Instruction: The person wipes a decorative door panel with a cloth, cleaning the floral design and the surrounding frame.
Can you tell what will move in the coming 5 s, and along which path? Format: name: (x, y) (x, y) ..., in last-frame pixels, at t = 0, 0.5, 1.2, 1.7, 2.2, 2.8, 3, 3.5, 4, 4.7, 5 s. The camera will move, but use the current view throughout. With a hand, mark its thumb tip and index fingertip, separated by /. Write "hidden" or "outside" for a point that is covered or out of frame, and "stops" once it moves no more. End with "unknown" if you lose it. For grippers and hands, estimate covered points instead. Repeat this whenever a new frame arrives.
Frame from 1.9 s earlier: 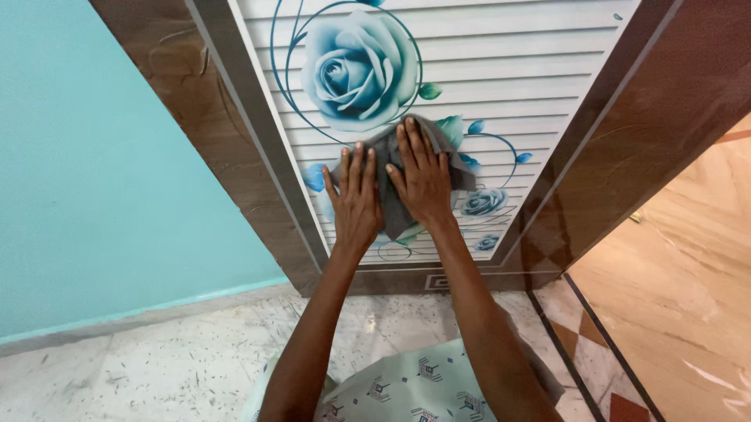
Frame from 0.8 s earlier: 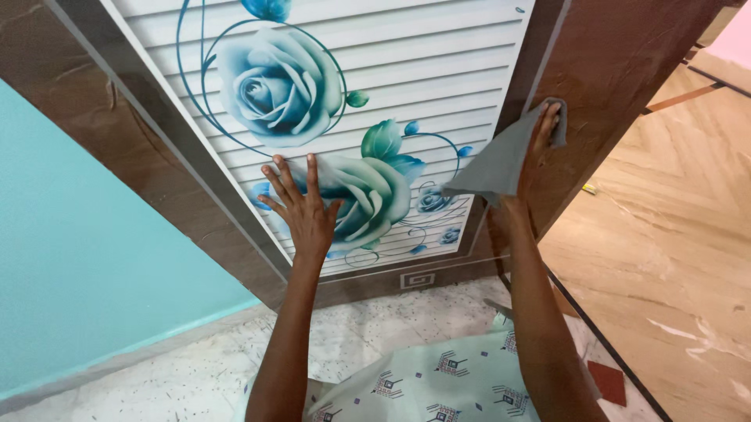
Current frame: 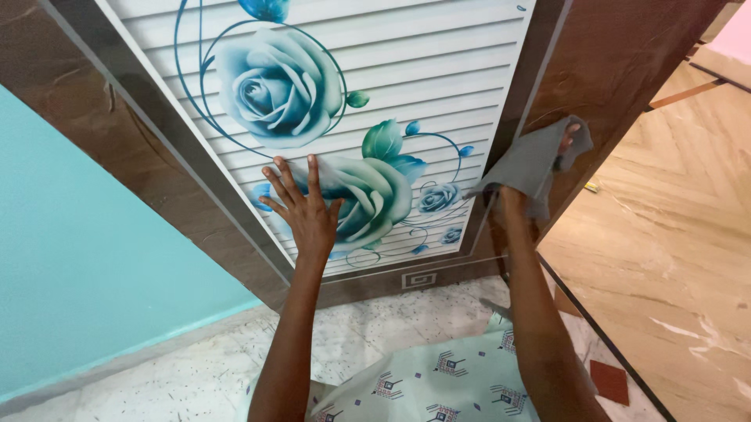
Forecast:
gray cleaning cloth: (534, 162) (448, 164) (362, 183) (419, 160) (503, 159) (477, 157) (445, 154) (371, 175) (402, 179) (506, 181) (476, 206)
left hand: (344, 201)/(314, 157) (344, 201)/(314, 157) (313, 204)/(313, 157) (344, 201)/(314, 157) (345, 201)/(315, 158) (344, 201)/(313, 157) (343, 201)/(313, 156) (318, 204)/(312, 155) (342, 202)/(313, 159) stops
right hand: (497, 163)/(534, 140) (411, 155)/(439, 126) (339, 191)/(327, 160) (394, 165)/(403, 127) (468, 156)/(505, 128) (439, 150)/(479, 125) (407, 137)/(438, 109) (335, 197)/(328, 159) (378, 192)/(369, 164) (480, 184)/(493, 155) (462, 211)/(453, 187)

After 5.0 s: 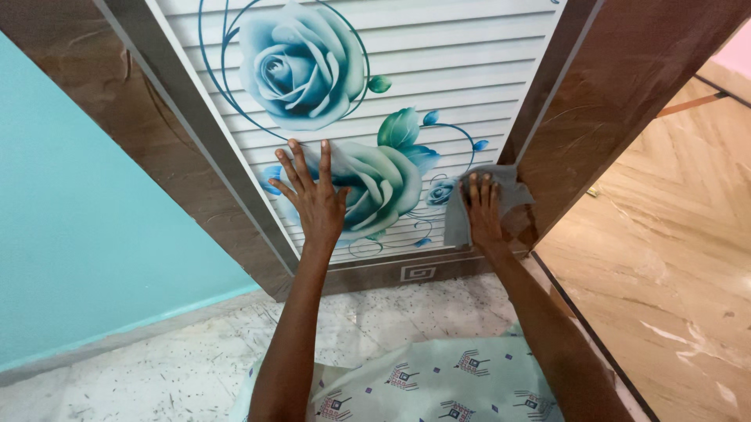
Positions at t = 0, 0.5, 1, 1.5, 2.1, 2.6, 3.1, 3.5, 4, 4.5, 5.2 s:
gray cleaning cloth: (483, 203) (418, 207) (402, 174) (386, 151) (269, 150) (192, 161) (216, 189) (255, 170) (311, 173) (326, 161) (383, 154)
left hand: (351, 189)/(327, 144) (389, 197)/(377, 164) (419, 203)/(397, 173) (409, 176)/(384, 136) (304, 149)/(248, 119) (225, 154)/(141, 148) (235, 161)/(177, 177) (289, 159)/(232, 152) (347, 193)/(310, 146) (328, 166)/(311, 136) (372, 165)/(357, 127)
right hand: (469, 207)/(462, 183) (396, 226)/(381, 213) (379, 173)/(393, 141) (416, 163)/(433, 137) (418, 167)/(429, 140) (417, 166)/(428, 140) (418, 166)/(428, 139) (417, 167)/(428, 141) (313, 260)/(301, 248) (335, 171)/(344, 138) (384, 145)/(404, 111)

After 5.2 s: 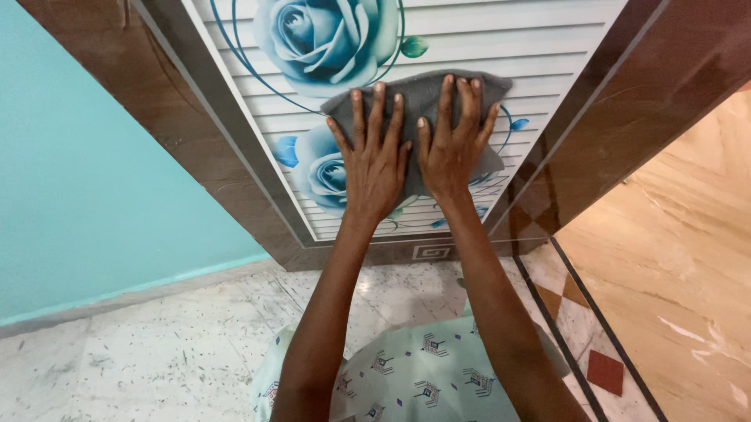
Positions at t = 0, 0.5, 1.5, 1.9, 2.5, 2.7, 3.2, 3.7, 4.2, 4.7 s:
gray cleaning cloth: (420, 127) (501, 119) (481, 126) (420, 143) (459, 146) (488, 141) (564, 111) (623, 123) (603, 158) (588, 149)
left hand: (407, 139)/(394, 95) (413, 149)/(409, 105) (366, 157)/(332, 99) (358, 156)/(331, 101) (369, 159)/(337, 102) (381, 161)/(333, 104) stops
right hand: (421, 117)/(447, 79) (476, 107)/(549, 75) (440, 114)/(494, 86) (378, 156)/(389, 118) (423, 166)/(420, 137) (448, 157)/(460, 119) (520, 112)/(583, 70) (604, 113)/(670, 93) (631, 133)/(653, 127) (635, 129)/(643, 120)

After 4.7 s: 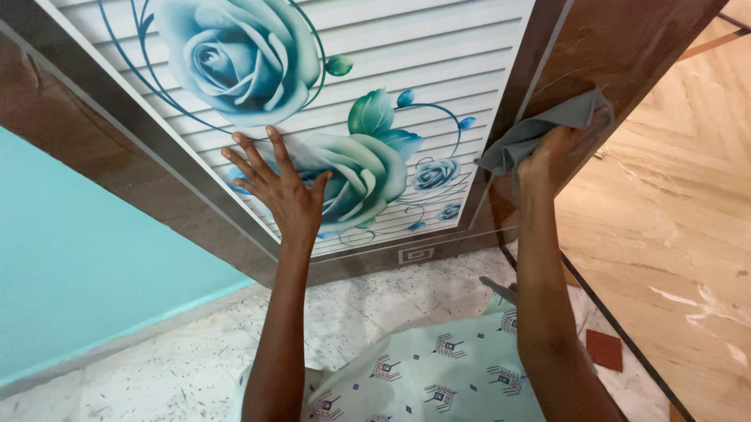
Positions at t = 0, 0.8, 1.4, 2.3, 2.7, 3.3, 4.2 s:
gray cleaning cloth: (546, 135) (465, 117) (556, 127) (515, 159) (480, 129) (422, 150) (544, 159)
right hand: (585, 110)/(594, 100) (431, 127)/(452, 87) (547, 124)/(597, 92) (531, 146)/(545, 150) (463, 116)/(510, 100) (393, 171)/(381, 144) (555, 144)/(586, 129)

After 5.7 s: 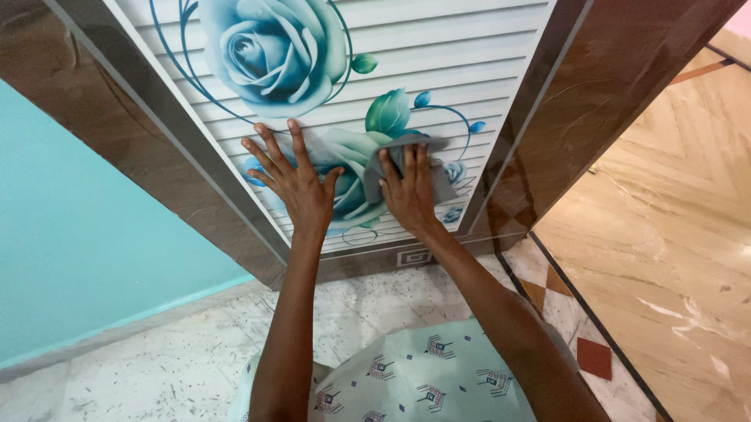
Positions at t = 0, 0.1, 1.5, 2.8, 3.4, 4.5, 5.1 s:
gray cleaning cloth: (407, 170) (385, 184) (473, 136) (310, 165) (207, 173) (249, 192) (302, 168)
left hand: (344, 171)/(292, 121) (344, 171)/(293, 122) (340, 165)/(298, 123) (344, 159)/(316, 137) (234, 161)/(198, 134) (263, 172)/(214, 175) (336, 168)/(322, 138)
right hand: (383, 179)/(390, 147) (370, 194)/(355, 170) (460, 120)/(501, 95) (410, 143)/(432, 113) (414, 144)/(434, 114) (411, 145)/(427, 114) (411, 147)/(426, 116)

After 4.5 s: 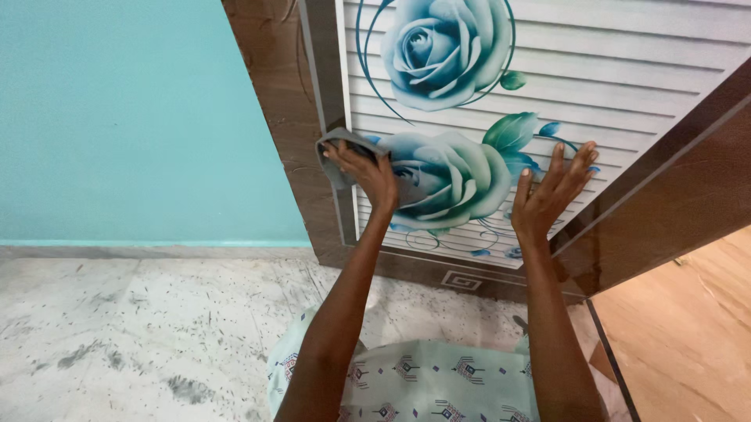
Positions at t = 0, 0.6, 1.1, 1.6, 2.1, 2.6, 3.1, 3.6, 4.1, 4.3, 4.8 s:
gray cleaning cloth: (361, 164) (421, 158) (427, 165) (345, 142) (312, 160) (372, 189) (418, 174) (460, 187) (450, 189) (441, 184) (458, 145)
left hand: (380, 151)/(339, 140) (450, 168)/(451, 136) (446, 178)/(478, 157) (357, 155)/(380, 130) (324, 169)/(295, 139) (377, 182)/(335, 175) (454, 183)/(415, 155) (484, 211)/(495, 181) (433, 208)/(447, 189) (422, 196)/(431, 189) (425, 173)/(431, 141)
right hand: (529, 169)/(560, 145) (529, 172)/(559, 147) (528, 172)/(557, 148) (530, 174)/(554, 149) (531, 173)/(556, 149) (530, 176)/(555, 150) (526, 181)/(545, 155) (453, 215)/(455, 199) (439, 207)/(449, 177) (428, 196)/(441, 168) (436, 153)/(441, 118)

